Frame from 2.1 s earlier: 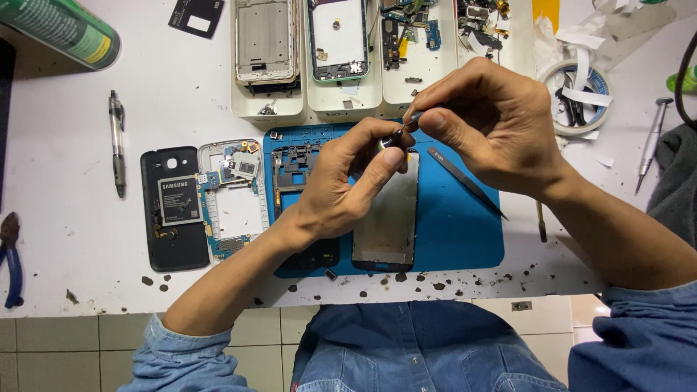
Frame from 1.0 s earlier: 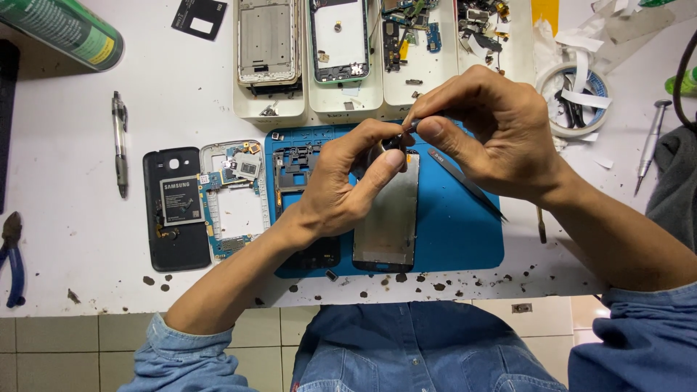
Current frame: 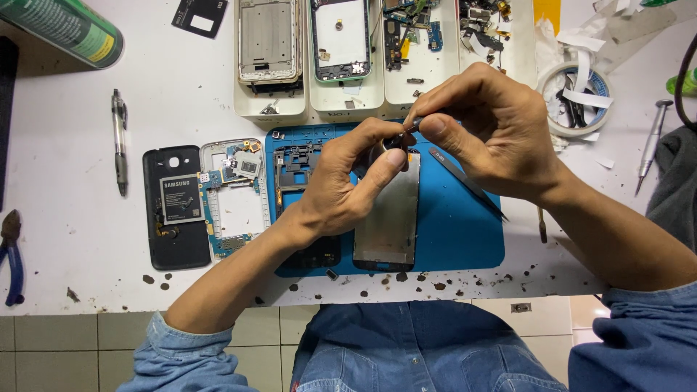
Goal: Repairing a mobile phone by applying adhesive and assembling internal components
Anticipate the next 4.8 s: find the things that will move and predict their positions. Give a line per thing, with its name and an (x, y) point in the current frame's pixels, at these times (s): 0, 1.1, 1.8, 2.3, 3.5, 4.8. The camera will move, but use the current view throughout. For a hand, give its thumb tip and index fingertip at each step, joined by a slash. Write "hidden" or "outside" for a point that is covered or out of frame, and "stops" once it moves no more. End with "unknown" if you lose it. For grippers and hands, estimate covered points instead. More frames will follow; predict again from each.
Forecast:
T-7000 glue tube: (387, 146) (388, 146) (388, 148) (385, 149) (378, 142) (377, 135)
left hand: (397, 154)/(413, 138) (400, 154)/(417, 135) (406, 156)/(413, 138) (404, 156)/(408, 128) (397, 143)/(391, 120) (395, 148)/(390, 119)
right hand: (421, 130)/(425, 107) (423, 132)/(424, 113) (424, 140)/(420, 123) (427, 141)/(415, 122) (421, 142)/(418, 123) (431, 131)/(431, 108)

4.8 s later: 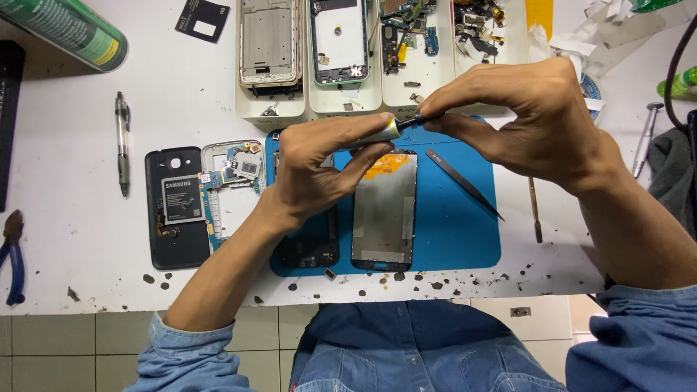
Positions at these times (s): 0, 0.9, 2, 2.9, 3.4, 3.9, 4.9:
T-7000 glue tube: (374, 135) (379, 140) (371, 155) (366, 154) (381, 140) (371, 143) (284, 61)
black glue cap: (413, 121) (411, 130) (404, 146) (403, 143) (409, 131) (409, 131) (277, 34)
left hand: (390, 148)/(386, 120) (394, 152)/(391, 127) (403, 160)/(401, 134) (401, 162)/(393, 134) (380, 135)/(400, 130) (395, 153)/(394, 123) (297, 66)/(273, 10)
right hand: (425, 131)/(424, 109) (421, 140)/(421, 120) (410, 153)/(408, 137) (415, 148)/(411, 133) (423, 134)/(420, 122) (416, 141)/(417, 119) (432, 96)/(434, 81)

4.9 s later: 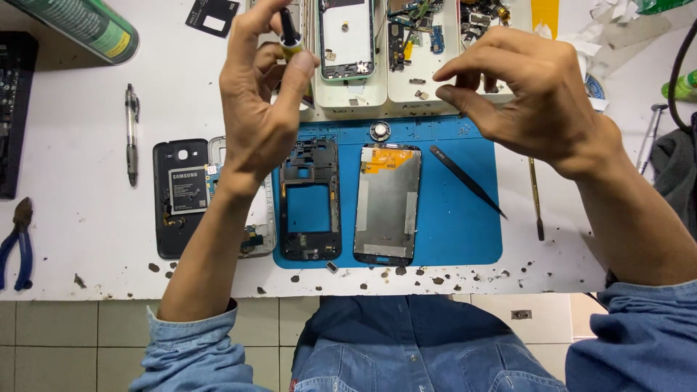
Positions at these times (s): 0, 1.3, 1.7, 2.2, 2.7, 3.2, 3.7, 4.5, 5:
T-7000 glue tube: (293, 52) (338, 89) stops
black glue cap: (288, 24) (306, 77) stops
black phone midframe: (310, 200) (310, 200) (309, 199) (307, 198) (294, 158) (279, 122) (271, 114) (289, 129) (338, 162)
left hand: (306, 57)/(284, 1) (290, 184)/(295, 125) (298, 197)/(306, 128) (295, 189)/(297, 128) (283, 147)/(270, 96) (256, 103)/(216, 55) (236, 102)/(197, 47) (253, 115)/(227, 61) (318, 152)/(295, 96)
right hand: (438, 90)/(440, 74) (443, 114)/(434, 86) (447, 147)/(436, 114) (444, 154)/(437, 115) (415, 185)/(401, 154) (338, 272)/(322, 271) (402, 204)/(391, 196) (456, 140)/(451, 135) (412, 172)/(393, 130)

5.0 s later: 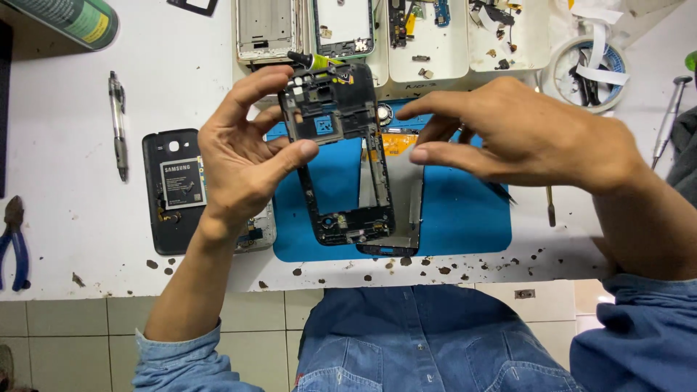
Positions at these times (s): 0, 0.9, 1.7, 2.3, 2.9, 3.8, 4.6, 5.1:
black phone midframe: (337, 155) (362, 137) (402, 152) (448, 132) (390, 106) (378, 118) (376, 121) (393, 150)
left hand: (315, 142)/(288, 82) (322, 167)/(335, 139) (386, 208)/(367, 130) (378, 196)/(389, 183) (335, 170)/(340, 160) (338, 156)/(351, 139) (335, 169)/(353, 146) (372, 202)/(376, 171)
right hand: (417, 161)/(395, 115) (395, 138)/(418, 122) (421, 181)/(377, 65) (507, 121)/(393, 52) (445, 93)/(406, 53) (411, 106)/(388, 61) (429, 77)/(410, 12) (406, 117)/(400, 65)

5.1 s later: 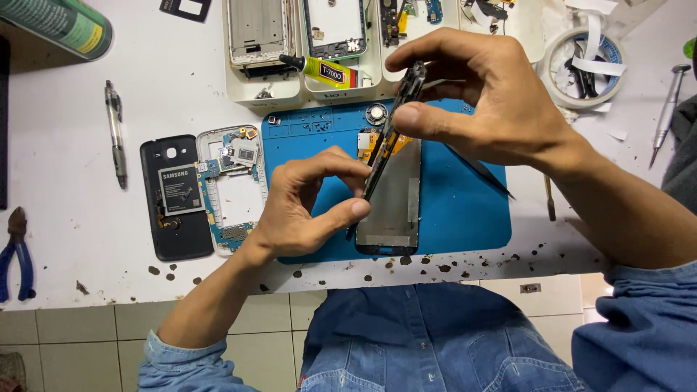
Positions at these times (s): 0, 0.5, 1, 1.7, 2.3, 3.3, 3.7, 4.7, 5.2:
black phone midframe: (386, 150) (426, 173) (418, 193) (384, 189) (389, 184) (467, 98) (468, 99) (480, 90) (458, 116)
left hand: (367, 203)/(370, 171) (354, 241)/(337, 162) (385, 273)/(358, 207) (370, 268)/(345, 215) (384, 263)/(358, 210) (406, 281)/(348, 214) (397, 279)/(344, 209) (343, 148)/(372, 133) (342, 132)/(356, 108)
right hand: (397, 117)/(390, 65) (485, 139)/(409, 81) (473, 162)/(392, 112) (424, 153)/(399, 103) (426, 277)/(400, 111) (484, 211)/(511, 17) (479, 212)/(511, 21) (491, 203)/(530, 8) (471, 224)/(505, 31)

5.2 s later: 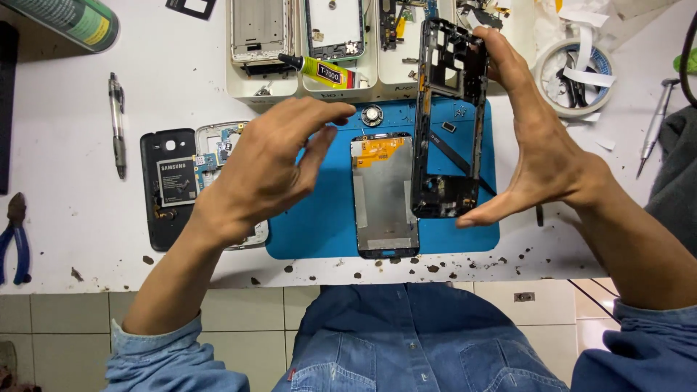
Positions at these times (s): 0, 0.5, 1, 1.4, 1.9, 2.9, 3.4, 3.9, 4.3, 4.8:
black phone midframe: (449, 120) (468, 106) (469, 106) (468, 107) (466, 110) (457, 113) (454, 114) (454, 116) (420, 159) (399, 191)
small black screwdriver: hidden hidden hidden (371, 125) (352, 121) (292, 169) stops
left hand: (336, 131)/(350, 108) (359, 127)/(340, 123) (344, 111)/(360, 106) (357, 91)/(353, 85) (326, 84)/(310, 96) (383, 261)/(369, 210) (385, 270)/(347, 220) (380, 255)/(359, 210) (378, 252)/(364, 205) (313, 194)/(319, 170)
right hand: (459, 225)/(494, 39) (479, 217)/(517, 25) (483, 217)/(516, 27) (480, 215)/(516, 27) (477, 216)/(511, 29) (473, 216)/(502, 33) (473, 218)/(496, 41) (473, 222)/(497, 41) (445, 245)/(449, 86) (427, 269)/(415, 116)

